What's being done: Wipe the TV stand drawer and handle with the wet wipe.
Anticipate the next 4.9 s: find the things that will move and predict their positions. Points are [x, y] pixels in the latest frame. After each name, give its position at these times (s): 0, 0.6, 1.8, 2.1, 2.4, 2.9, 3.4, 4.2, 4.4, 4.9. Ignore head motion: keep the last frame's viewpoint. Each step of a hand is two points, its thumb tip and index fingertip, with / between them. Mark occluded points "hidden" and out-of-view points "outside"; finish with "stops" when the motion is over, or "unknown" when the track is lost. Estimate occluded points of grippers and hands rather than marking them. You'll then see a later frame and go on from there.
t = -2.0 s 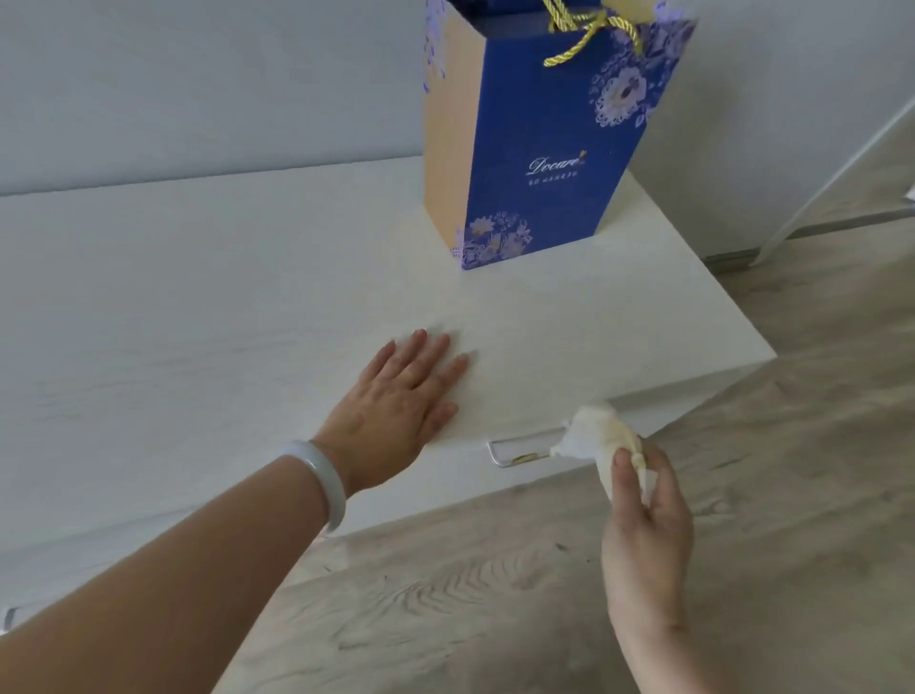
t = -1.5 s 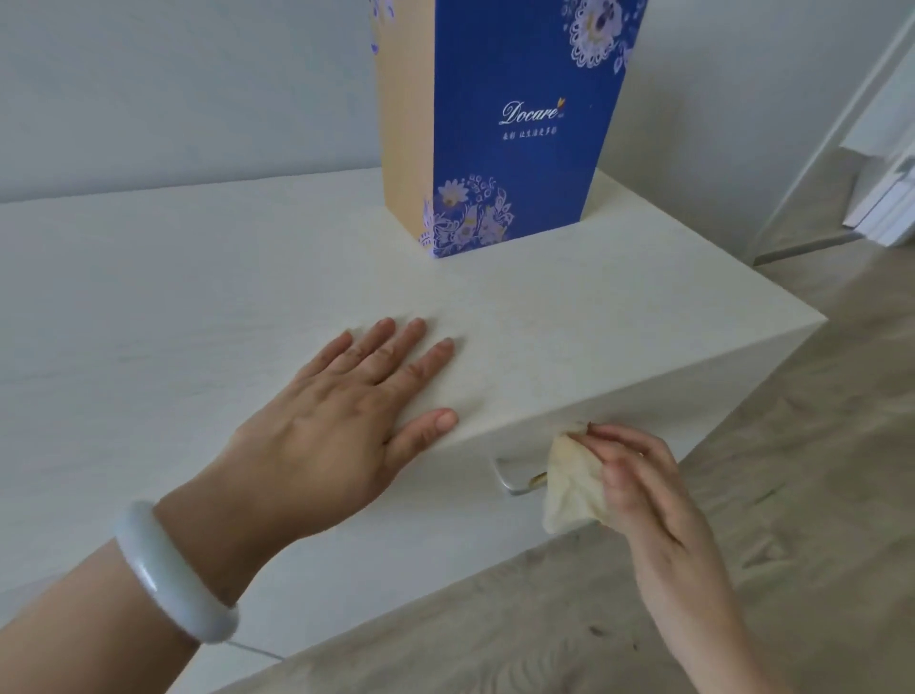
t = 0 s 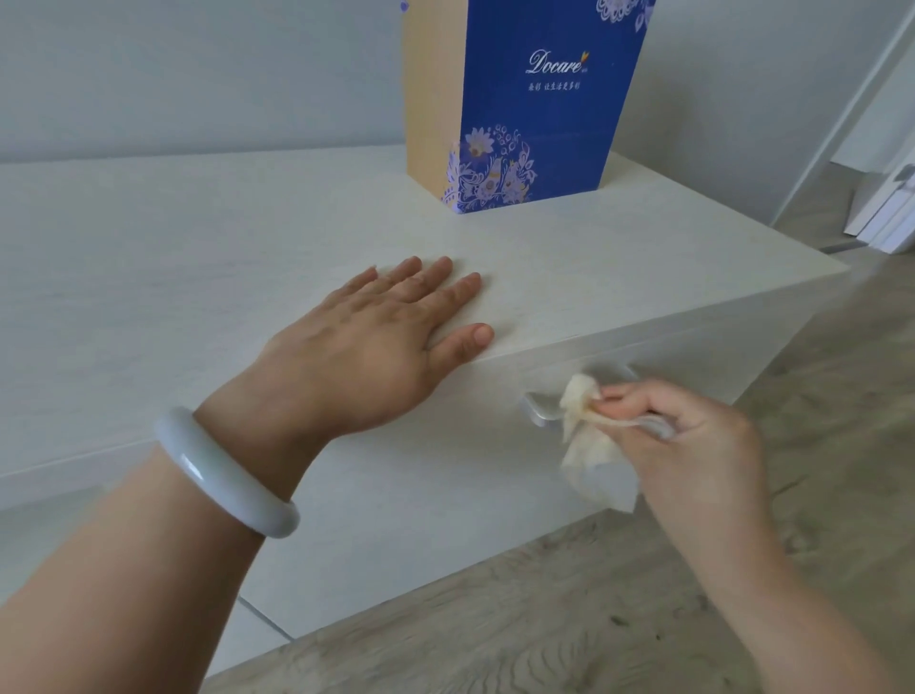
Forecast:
stained white wet wipe: [593, 446] [541, 435] [584, 436] [568, 448] [555, 453] [596, 445] [541, 456] [560, 456] stops
left hand: [487, 326]/[485, 261] [494, 329]/[485, 262] [464, 423]/[484, 263] stops
right hand: [588, 420]/[593, 417] [533, 422]/[551, 434] [577, 425]/[586, 430] [569, 428]/[577, 424] [543, 424]/[537, 421] [593, 411]/[579, 399] [549, 425]/[529, 410] [565, 420]/[553, 402] [571, 416]/[554, 398] [562, 420]/[548, 398]

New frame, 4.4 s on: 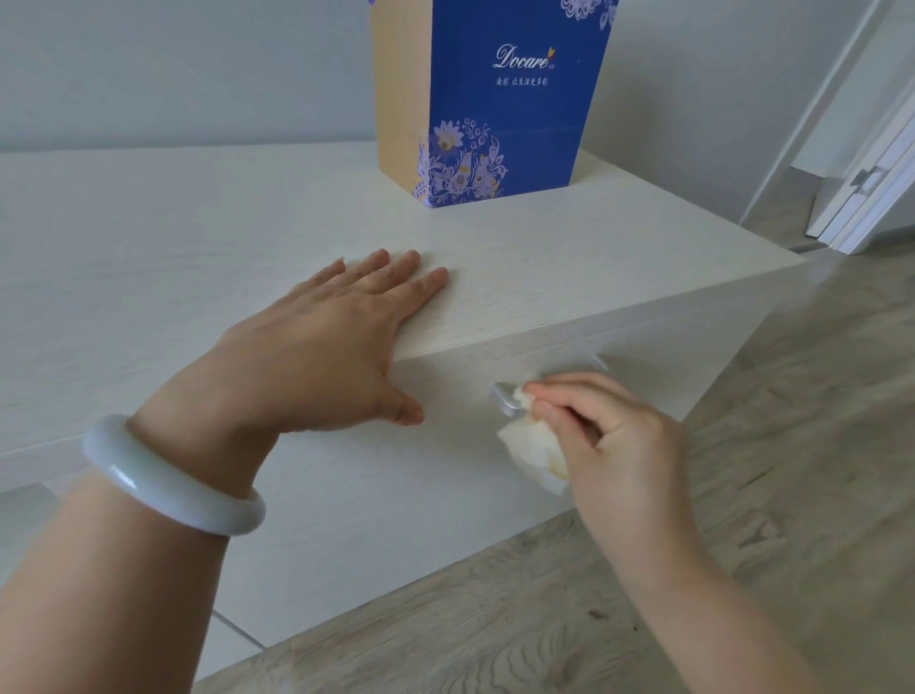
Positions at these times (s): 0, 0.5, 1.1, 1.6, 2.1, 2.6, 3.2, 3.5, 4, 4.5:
stained white wet wipe: [532, 441] [526, 443] [636, 399] [602, 413] [600, 411] [559, 428] [582, 412] [486, 415] [491, 414] [512, 401]
right hand: [541, 404]/[524, 386] [532, 408]/[518, 386] [661, 356]/[655, 338] [607, 362]/[601, 347] [620, 370]/[616, 356] [577, 398]/[570, 393] [573, 393]/[580, 376] [501, 397]/[509, 392] [525, 391]/[523, 389] [536, 376]/[544, 372]

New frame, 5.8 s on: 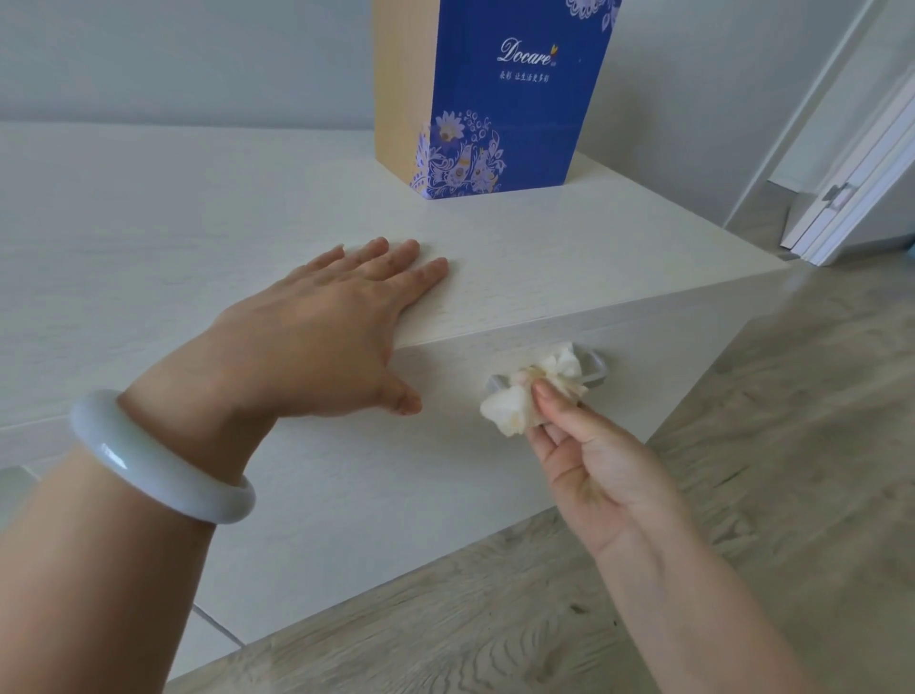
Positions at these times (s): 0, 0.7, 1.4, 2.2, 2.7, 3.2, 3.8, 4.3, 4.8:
stained white wet wipe: [529, 392] [593, 372] [542, 404] [547, 400] [515, 414] [493, 389] [512, 387] [515, 393] [589, 367]
right hand: [537, 389]/[530, 371] [604, 348]/[618, 336] [554, 390]/[545, 388] [558, 384]/[547, 375] [517, 398]/[515, 404] [504, 405]/[500, 404] [496, 417]/[515, 412] [512, 399]/[509, 393] [608, 362]/[594, 346]

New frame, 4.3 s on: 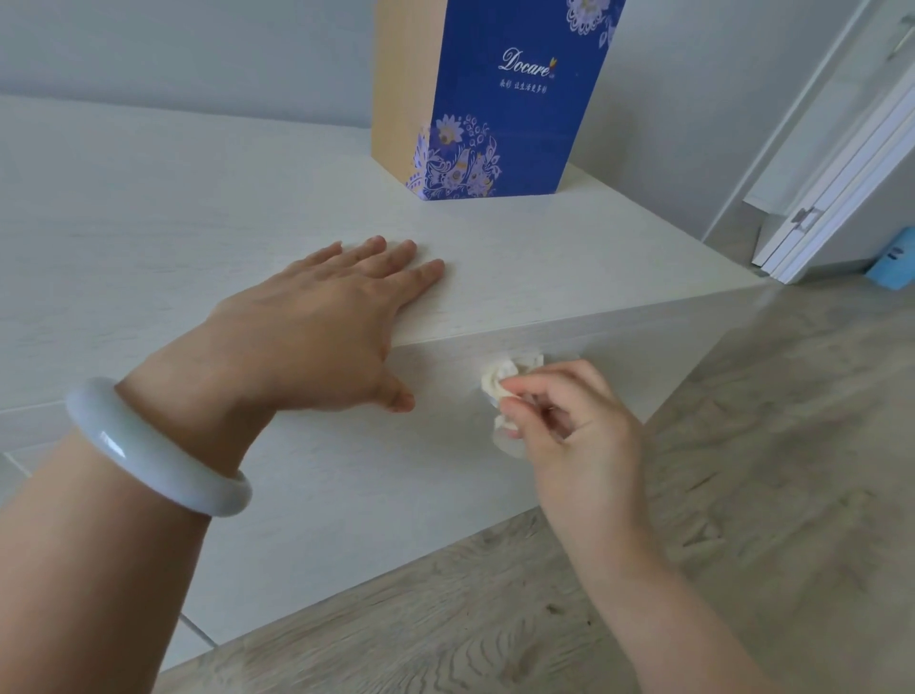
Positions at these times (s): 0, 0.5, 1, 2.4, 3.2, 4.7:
stained white wet wipe: [506, 395] [577, 372] [571, 392] [581, 391] [582, 396] [598, 370]
right hand: [503, 400]/[501, 394] [595, 368]/[583, 352] [581, 379]/[568, 364] [589, 386]/[593, 376] [589, 389]/[600, 360] [613, 382]/[586, 348]

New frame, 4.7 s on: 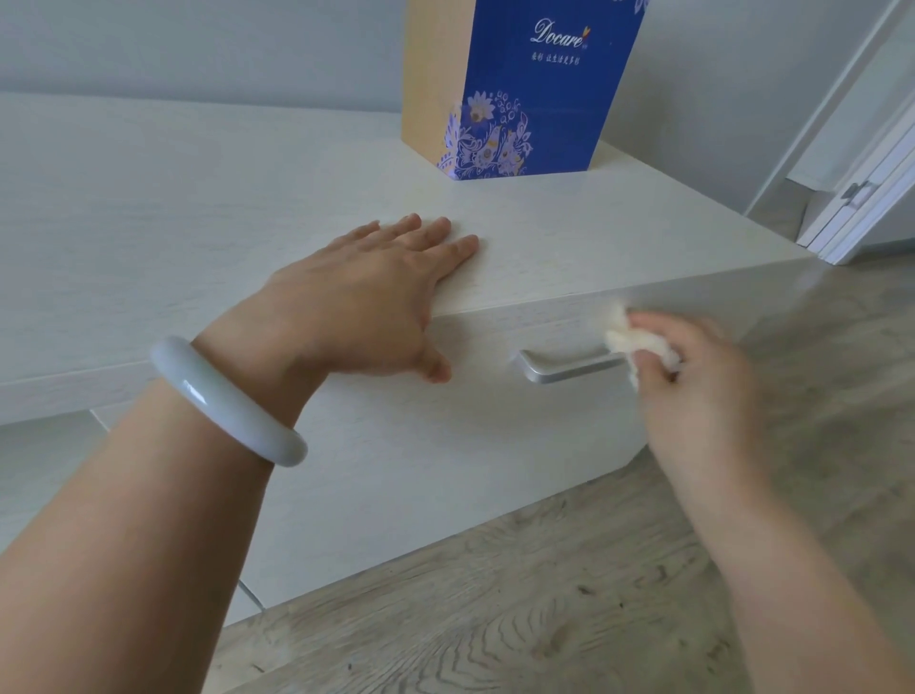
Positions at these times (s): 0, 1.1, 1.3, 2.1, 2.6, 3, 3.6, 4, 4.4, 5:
stained white wet wipe: [635, 343] [510, 427] [500, 419] outside outside outside outside outside outside outside
left hand: [455, 371]/[484, 220] [458, 353]/[484, 236] [457, 348]/[484, 274] outside outside outside outside outside outside outside
right hand: [651, 355]/[622, 321] [506, 412]/[489, 365] [496, 390]/[479, 361] outside outside outside outside outside outside outside

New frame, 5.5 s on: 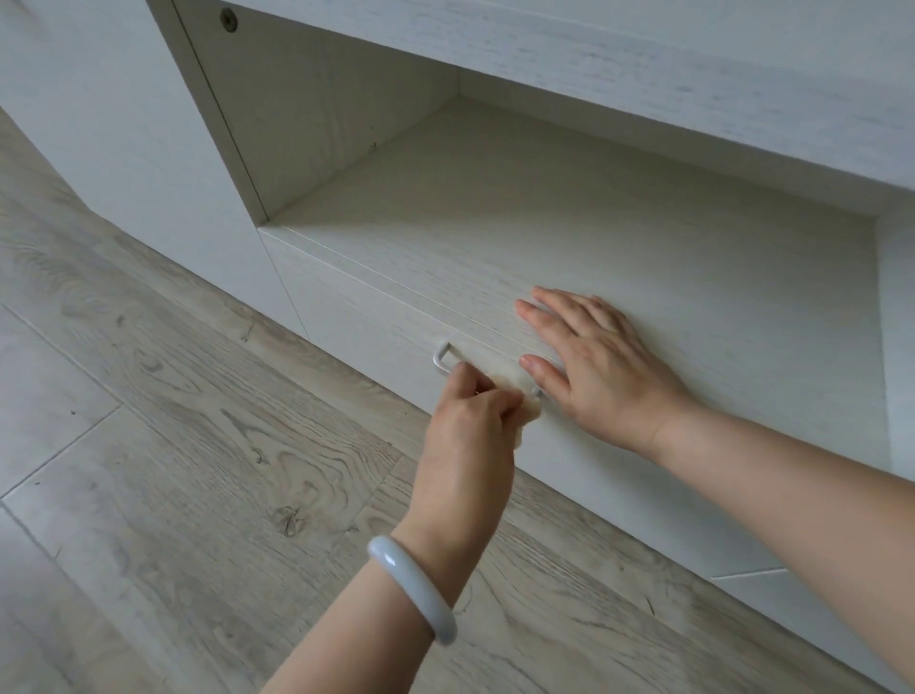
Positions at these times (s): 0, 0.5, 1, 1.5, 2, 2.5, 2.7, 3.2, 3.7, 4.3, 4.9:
stained white wet wipe: [520, 408] [468, 381] [527, 417] [479, 388] [434, 361] [442, 361] [441, 354] [444, 367] [452, 381] [455, 395] [512, 422]
left hand: [521, 401]/[520, 421] [471, 374]/[472, 378] [527, 394]/[516, 404] [530, 393]/[539, 402] [433, 372]/[428, 371] [438, 360]/[437, 365] [440, 350]/[436, 355] [443, 343]/[439, 350] [447, 372]/[443, 382] [451, 375]/[444, 382] [509, 397]/[491, 410]
right hand: [527, 355]/[524, 301] [527, 353]/[522, 301] [543, 340]/[523, 302] stops

